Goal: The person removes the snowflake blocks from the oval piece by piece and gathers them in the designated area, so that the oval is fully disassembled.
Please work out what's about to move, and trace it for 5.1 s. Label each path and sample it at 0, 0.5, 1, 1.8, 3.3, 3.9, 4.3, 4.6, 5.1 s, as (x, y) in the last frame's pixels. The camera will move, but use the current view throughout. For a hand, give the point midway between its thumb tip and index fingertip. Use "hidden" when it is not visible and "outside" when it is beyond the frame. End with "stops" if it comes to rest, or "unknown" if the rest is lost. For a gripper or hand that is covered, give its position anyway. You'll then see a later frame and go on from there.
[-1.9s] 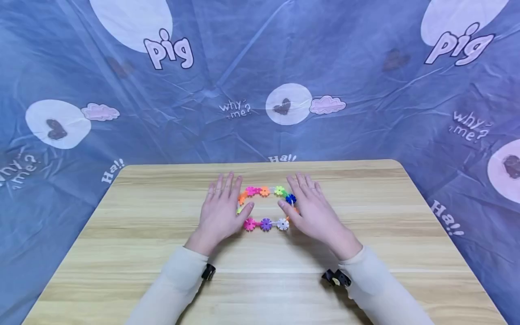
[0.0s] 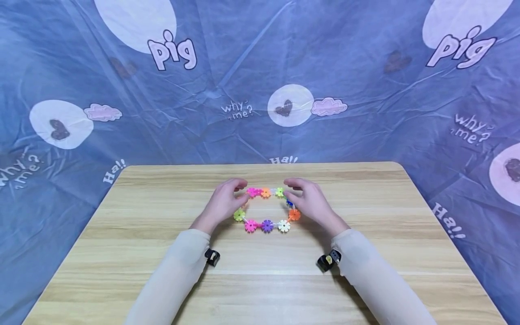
left hand: (252, 190) (255, 191) (254, 193) (254, 191) (257, 185) (257, 186) (258, 186) (260, 186) (265, 188)

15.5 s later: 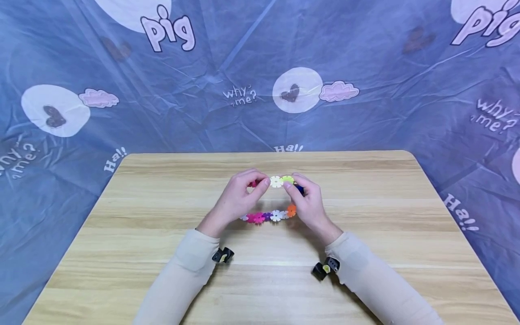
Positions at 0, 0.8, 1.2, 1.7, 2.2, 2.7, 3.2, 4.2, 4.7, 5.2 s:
white snowflake block: (276, 181) (276, 182) (276, 182) (275, 184) (273, 186) (273, 187) (271, 186) (272, 186) (270, 187) (262, 185)
left hand: (275, 183) (275, 182) (279, 186) (280, 186) (281, 188) (281, 190) (284, 189) (281, 192) (277, 189) (268, 185)

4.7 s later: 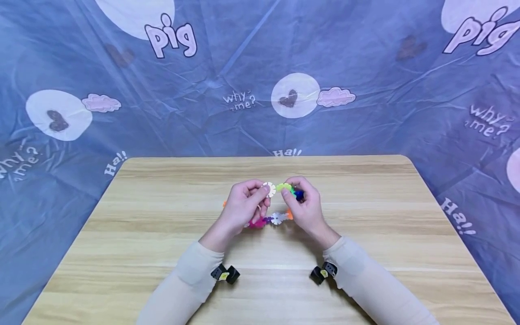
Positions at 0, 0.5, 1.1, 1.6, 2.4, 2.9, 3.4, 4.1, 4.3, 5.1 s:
white snowflake block: (269, 190) (261, 187) (249, 183) (233, 177) (211, 175) (203, 175) (194, 179) (185, 181) (184, 182) (184, 185)
left hand: (275, 192) (267, 187) (253, 179) (235, 175) (213, 174) (204, 175) (194, 179) (185, 182) stops

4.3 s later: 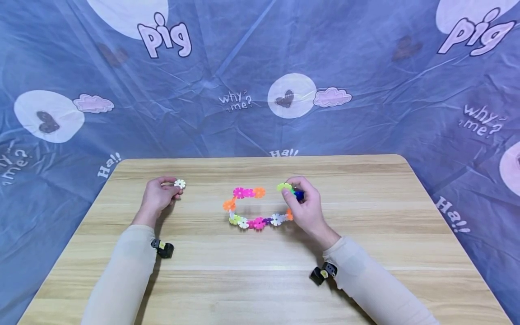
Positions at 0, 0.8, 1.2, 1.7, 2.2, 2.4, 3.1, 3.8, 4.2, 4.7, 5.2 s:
left hand: (179, 184) (179, 184) (195, 182) (218, 189) (228, 195) (230, 194) (241, 190) (255, 187) (262, 186) (273, 188) (276, 190)

